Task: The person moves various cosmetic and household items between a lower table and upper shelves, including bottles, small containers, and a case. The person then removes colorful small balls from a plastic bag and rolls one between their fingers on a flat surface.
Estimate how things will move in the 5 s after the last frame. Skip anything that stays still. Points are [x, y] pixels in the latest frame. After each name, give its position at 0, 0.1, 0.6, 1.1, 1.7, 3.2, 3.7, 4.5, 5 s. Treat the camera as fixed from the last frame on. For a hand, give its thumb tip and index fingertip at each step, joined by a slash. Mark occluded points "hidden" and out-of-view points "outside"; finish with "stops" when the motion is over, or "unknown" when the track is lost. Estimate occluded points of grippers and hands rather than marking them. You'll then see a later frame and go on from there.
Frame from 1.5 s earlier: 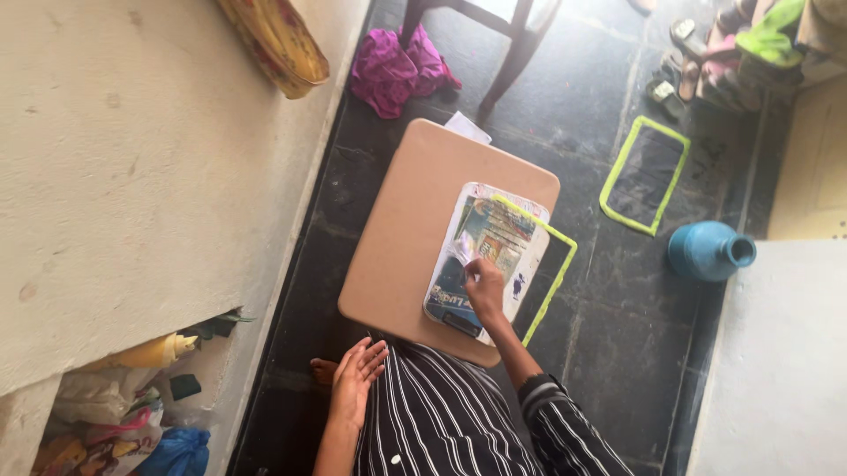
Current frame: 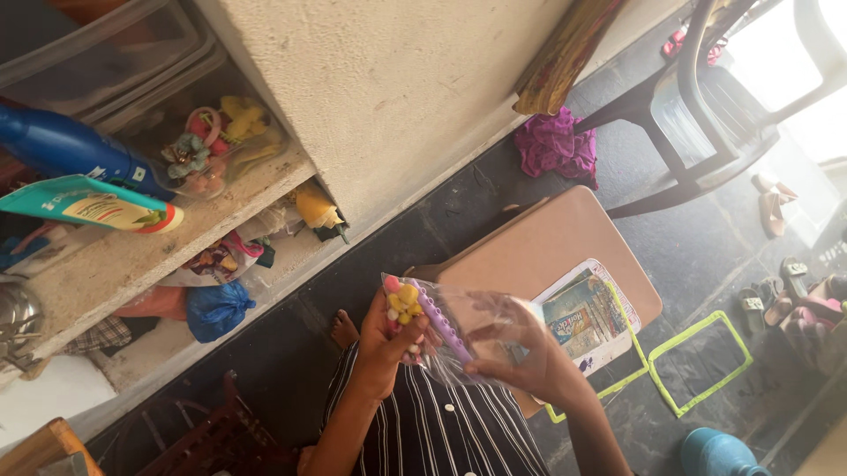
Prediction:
clear plastic bag: [463, 331] [463, 334] [442, 285] [503, 335] [509, 307] [536, 359] [523, 347] [538, 347] [519, 317]
purple plastic stick: [441, 324] [446, 325] [521, 263] [522, 318] [511, 318] stops
beaded bracelet watch: hidden hidden hidden hidden hidden hidden hidden [569, 318] [619, 347]
bunch of colorful small balls: [404, 304] [405, 306] [387, 291] [439, 320] [447, 304] [469, 331] [470, 323] [493, 321] [481, 298]
left hand: [423, 320]/[413, 290] [426, 319]/[414, 292] [374, 286]/[395, 266] [438, 311]/[457, 298] [448, 293]/[462, 278] [468, 317]/[486, 317] [470, 307]/[490, 306] [508, 299]/[525, 305] [493, 291]/[498, 290]
right hand: [471, 371]/[471, 326] [464, 374]/[470, 308] [543, 291]/[539, 286] [537, 317]/[528, 309] [575, 331]/[566, 323] [531, 363]/[524, 344] [516, 362]/[518, 334] [540, 360]/[547, 358] [588, 361]/[588, 360]

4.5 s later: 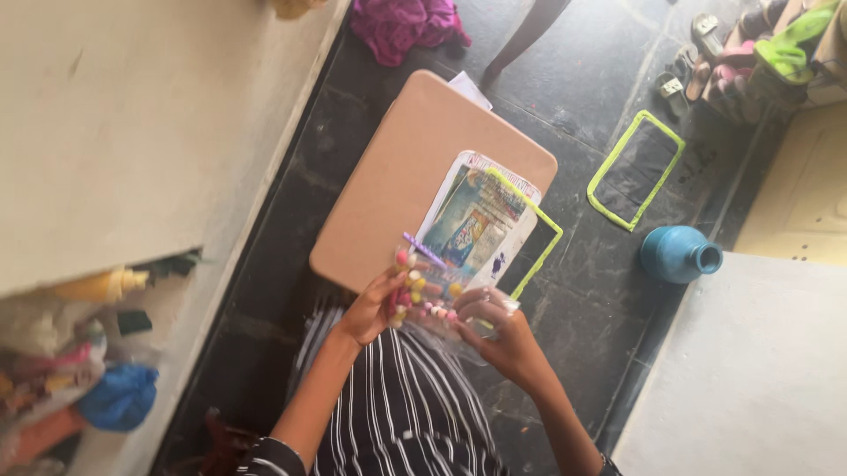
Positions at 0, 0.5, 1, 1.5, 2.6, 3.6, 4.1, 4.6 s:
clear plastic bag: [450, 311] [457, 242] [515, 182] [532, 184] [515, 154] [524, 155] stops
beaded bracelet watch: [437, 312] [543, 250] [556, 191] [556, 191] [556, 191] [556, 191] [543, 205] [529, 208]
bunch of colorful small balls: [409, 284] [415, 237] [470, 190] [522, 197] [551, 180] stops
left hand: [403, 268]/[427, 261] [409, 236]/[416, 230] [458, 188]/[463, 189] [475, 190]/[474, 186] [438, 163]/[440, 154] [492, 208]/[494, 203] [493, 219]/[495, 213] [500, 213]/[501, 205]
right hand: [455, 325]/[461, 319] [529, 260]/[529, 258] [518, 239]/[514, 228] [529, 215]/[522, 205] [510, 217]/[518, 205] [513, 227]/[510, 220] [508, 217]/[518, 210] [507, 221]/[512, 219]

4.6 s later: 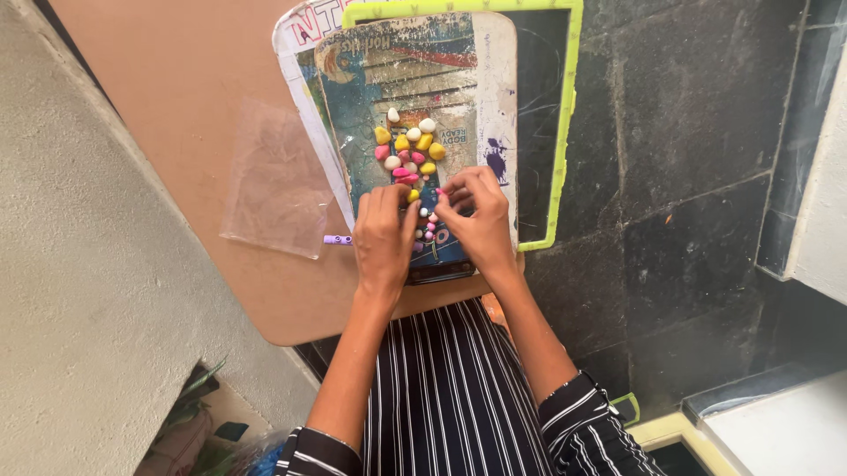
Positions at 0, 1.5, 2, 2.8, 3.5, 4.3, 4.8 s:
purple plastic stick: [344, 239] [344, 239] [344, 239] [344, 239] [344, 239] [315, 281] [285, 350]
beaded bracelet watch: [426, 225] [426, 225] [426, 225] [426, 225] [426, 225] [352, 266] [345, 299]
small white ball: hidden [432, 178] [437, 190] [443, 187] stops
small yellow ball: [413, 194] [401, 207] [410, 211] [395, 213] [379, 215] stops
left hand: [417, 203]/[406, 191] [407, 216]/[401, 202] [411, 217]/[402, 195] [397, 205]/[397, 188] [396, 225]/[370, 203] [336, 275]/[333, 255] [346, 314]/[344, 295]
right hand: [441, 200]/[446, 190] [430, 200]/[431, 167] [435, 201]/[445, 185] [443, 191]/[441, 179] [444, 217]/[448, 185] [365, 275]/[360, 251] [466, 220]/[464, 205]

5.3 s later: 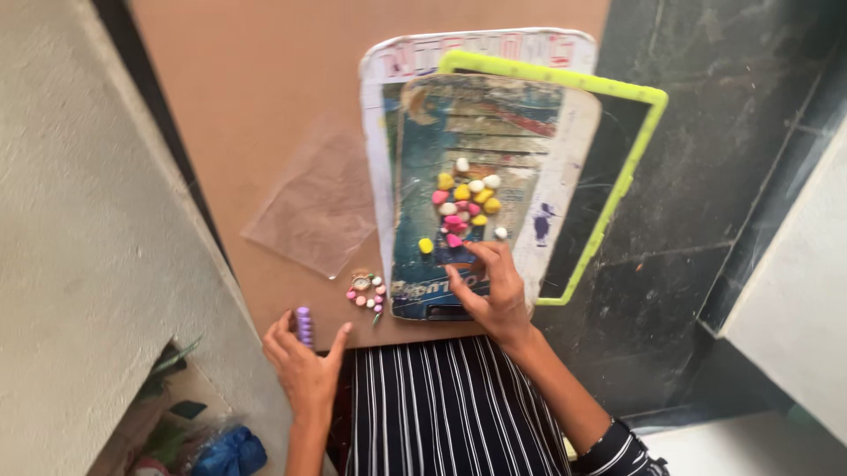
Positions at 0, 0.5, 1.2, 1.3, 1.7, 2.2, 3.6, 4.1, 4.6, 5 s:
clear plastic bag: [315, 201] [315, 201] [315, 201] [315, 201] [315, 201] [315, 201] [315, 201] [315, 201] [329, 221] [320, 259]
purple plastic stick: [304, 331] [408, 312] [431, 307] [433, 301] [431, 255] [421, 255] [417, 272] stops
beaded bracelet watch: [365, 291] [394, 287] [428, 253] stops
bunch of colorful small balls: [464, 200] [464, 200] [464, 200] [464, 200] [464, 200] [446, 216] [435, 236] stops
worn printed clipboard: [483, 198] [483, 198] [483, 198] [483, 198] [483, 198] [483, 198] [451, 204] [441, 212] [456, 199] [456, 199]
green-framed slate: [529, 180] [529, 180] [529, 180] [529, 180] [529, 180] [529, 180] [481, 184] [449, 194] [449, 194] [457, 174]
left hand: [349, 328]/[291, 313] [390, 291]/[385, 277] [419, 262]/[416, 242] [403, 269]/[399, 249] [416, 254]/[408, 226] [427, 256]/[413, 214] [354, 248]/[351, 229] [352, 251]/[345, 230] [355, 229]/[344, 239] [335, 269]/[294, 247]
right hand: [452, 271]/[469, 245] [463, 256]/[473, 238] [426, 315]/[435, 288] [426, 307]/[435, 282] [451, 257]/[461, 236] [422, 229]/[413, 171] [554, 185]/[583, 151] [517, 185]/[561, 147] [536, 168]/[562, 142] [484, 212]/[486, 197]

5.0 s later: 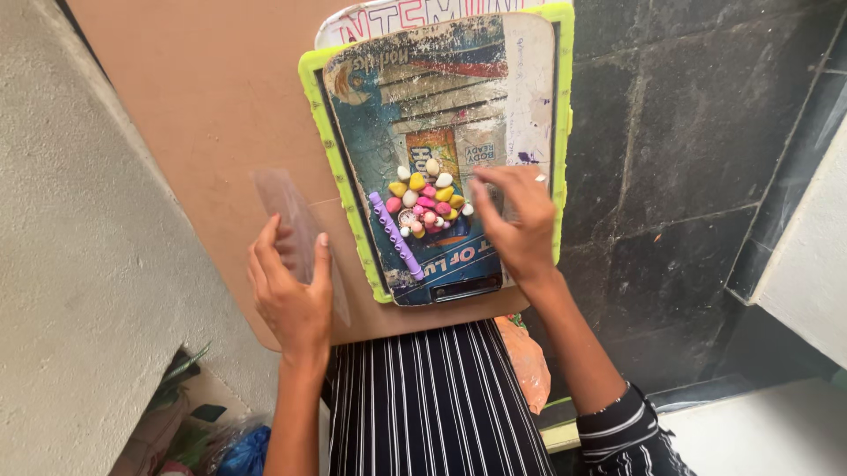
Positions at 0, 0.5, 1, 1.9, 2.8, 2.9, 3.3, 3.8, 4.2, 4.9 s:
clear plastic bag: [294, 227] [281, 214] stops
small white ball: [467, 209] [467, 209] [467, 209] [467, 209] [467, 209] [467, 209] [471, 166] [442, 119] [367, 95] [334, 125]
small cream ball: [433, 167] [440, 160] [389, 134] [327, 99] [356, 36] stops
left hand: [322, 242]/[279, 219] [399, 191]/[409, 164] [413, 216]/[420, 190] [429, 222]/[429, 204] [373, 264]/[362, 247] [356, 261]/[339, 247] [360, 240]/[335, 222] [379, 248]/[356, 228] [378, 207]/[378, 181] [411, 167]/[399, 141]
right hand: [477, 185]/[479, 169] [447, 177]/[450, 158] [424, 160]/[424, 139] [388, 134]/[385, 98] [494, 198]/[494, 177] [493, 206]/[493, 181] [491, 206]/[493, 183] [474, 170]/[478, 145] [425, 128]/[427, 105] [430, 152]/[423, 139]

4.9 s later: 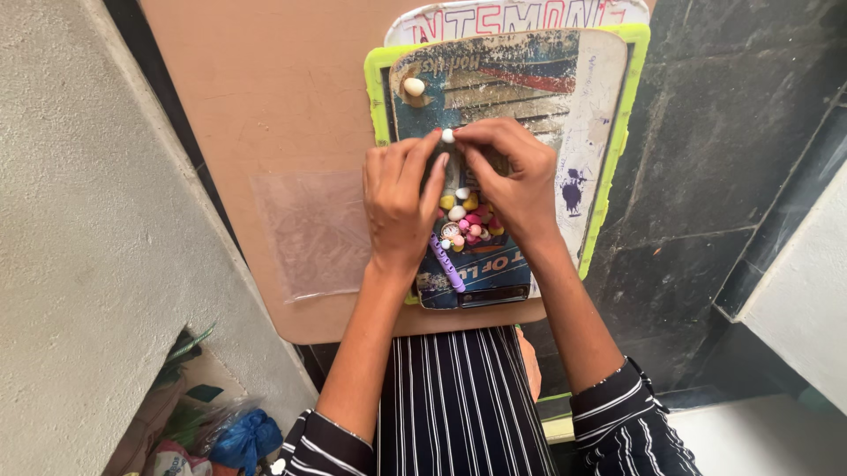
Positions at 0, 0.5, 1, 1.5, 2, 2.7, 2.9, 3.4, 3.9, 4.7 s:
small white ball: [447, 136] [440, 141] [464, 225] [486, 237] [496, 246] [535, 266] [549, 269] [553, 273] [565, 325] [468, 195]
left hand: [441, 160]/[434, 132] [438, 152]/[436, 141] [454, 235]/[453, 224] [465, 218]/[475, 246] [478, 228]/[480, 253] [516, 278]/[504, 259] [528, 285]/[519, 258] [541, 292]/[513, 267] [545, 335]/[528, 291] [453, 221]/[441, 212]
right hand: [465, 145]/[460, 131] [454, 151]/[449, 132] [483, 231]/[473, 212] [505, 255]/[503, 228] [520, 238]/[510, 237] [570, 260]/[536, 257] [590, 260]/[551, 262] [593, 259]/[554, 266] [603, 325]/[580, 315] [482, 203]/[486, 189]

